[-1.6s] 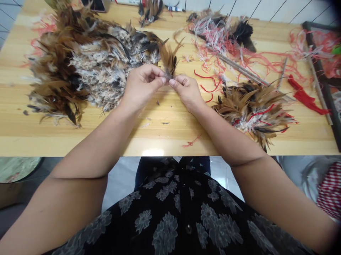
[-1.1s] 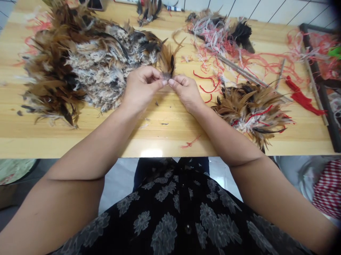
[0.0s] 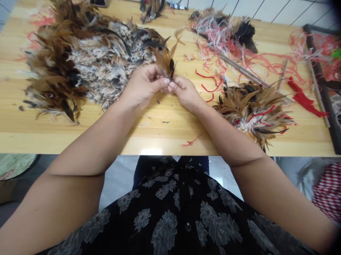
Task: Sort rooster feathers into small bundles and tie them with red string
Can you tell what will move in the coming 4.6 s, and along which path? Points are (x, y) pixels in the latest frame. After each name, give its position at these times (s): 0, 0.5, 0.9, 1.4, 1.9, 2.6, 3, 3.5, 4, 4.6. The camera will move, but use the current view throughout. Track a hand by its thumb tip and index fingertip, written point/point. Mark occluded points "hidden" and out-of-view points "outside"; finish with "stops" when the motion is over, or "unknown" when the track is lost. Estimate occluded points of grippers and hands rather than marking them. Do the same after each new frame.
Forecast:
small bundle of brown feathers: (167, 63) (165, 65) (176, 56) (178, 55) (174, 57) (168, 60) (168, 61) (170, 62) (175, 56) (175, 58)
left hand: (180, 79)/(163, 80) (182, 79)/(164, 83) (153, 68)/(144, 70) (154, 84)/(146, 85) (166, 66)/(153, 75) (172, 75)/(159, 77) (174, 75)/(159, 78) (171, 71)/(158, 73) (154, 88)/(141, 86) (160, 80)/(155, 78)
right hand: (159, 80)/(170, 91) (154, 78)/(168, 90) (167, 68)/(176, 83) (169, 64)/(177, 81) (166, 68)/(170, 86) (159, 73)/(164, 87) (157, 75)/(166, 87) (161, 78)/(170, 89) (167, 70)/(169, 86) (165, 72)/(170, 86)

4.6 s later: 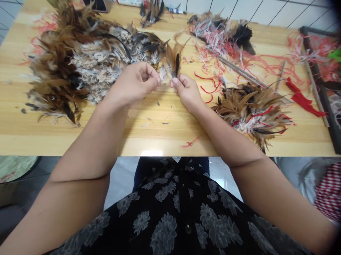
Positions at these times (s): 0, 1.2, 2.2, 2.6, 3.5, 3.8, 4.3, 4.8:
small bundle of brown feathers: (174, 61) (168, 65) (162, 68) (163, 68) (174, 58) stops
left hand: (160, 82)/(155, 81) (175, 80)/(159, 82) (177, 85)/(165, 81) (173, 83)/(161, 80) (151, 71)/(139, 74) (151, 71)/(138, 75) (168, 76)/(155, 82) (161, 70)/(149, 70)
right hand: (164, 74)/(169, 88) (158, 78)/(167, 91) (164, 82)/(171, 94) (160, 79)/(171, 94) (167, 66)/(172, 86) (167, 65)/(173, 85) stops

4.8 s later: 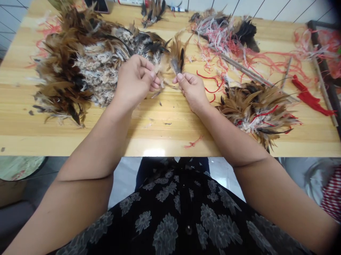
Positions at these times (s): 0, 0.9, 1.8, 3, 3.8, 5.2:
small bundle of brown feathers: (177, 57) (168, 62) (176, 59) (174, 58) (173, 59) (166, 69)
left hand: (163, 71)/(151, 70) (178, 80)/(163, 82) (164, 85)/(154, 84) (178, 77)/(165, 77) (177, 77)/(162, 81) (176, 89)/(165, 83)
right hand: (169, 63)/(173, 84) (160, 77)/(171, 91) (168, 71)/(171, 86) (168, 71)/(176, 85) (165, 69)/(170, 85) (157, 83)/(172, 95)

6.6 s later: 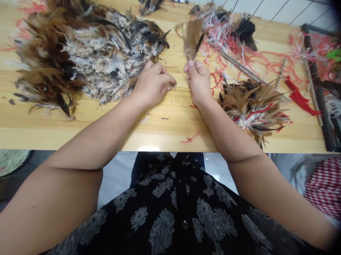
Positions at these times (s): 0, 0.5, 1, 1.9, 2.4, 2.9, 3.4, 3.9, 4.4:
small bundle of brown feathers: (173, 52) (182, 46) (173, 49) (177, 50) (185, 45) (182, 47) (180, 48) (178, 48) (169, 54)
curved brown feather: hidden (164, 46) (154, 58) hidden hidden hidden hidden hidden hidden
left hand: (172, 88)/(172, 85) (173, 78)/(163, 78) (170, 79)/(162, 77) (139, 43)/(134, 36) (146, 78)/(134, 77) (140, 91)/(134, 92) (137, 94)/(138, 97) (163, 68)/(149, 67) unknown

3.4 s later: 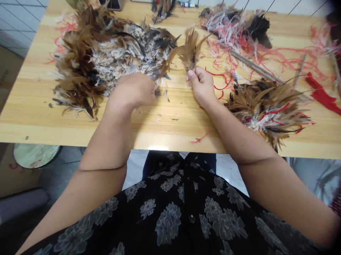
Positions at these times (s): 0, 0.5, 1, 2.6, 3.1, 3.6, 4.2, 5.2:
small bundle of brown feathers: (190, 52) (188, 52) (179, 58) (181, 57) (179, 59) (178, 60) (176, 60) (168, 67)
left hand: (149, 96)/(149, 99) (173, 72)/(161, 71) unknown
right hand: (182, 68)/(183, 82) (178, 66)/(181, 83) (174, 71)/(177, 86) (177, 73)/(175, 82) (176, 73)/(177, 84) (176, 75)/(178, 86) (176, 77)/(177, 88) (160, 84)/(172, 90)

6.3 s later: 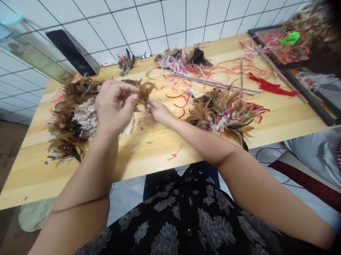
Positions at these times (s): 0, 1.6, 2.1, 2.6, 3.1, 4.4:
small bundle of brown feathers: (145, 92) (152, 85) (145, 99) (144, 104) (153, 93) (145, 94)
thin pale tying string: hidden (126, 68) (136, 93) (145, 115) (150, 108) (144, 111)
left hand: (141, 96)/(138, 94) (139, 57)/(132, 55) unknown
right hand: (143, 104)/(148, 111) (151, 96)/(154, 104) (150, 107)/(151, 112) (151, 109)/(154, 113) (162, 101)/(160, 106) (150, 107)/(152, 111)

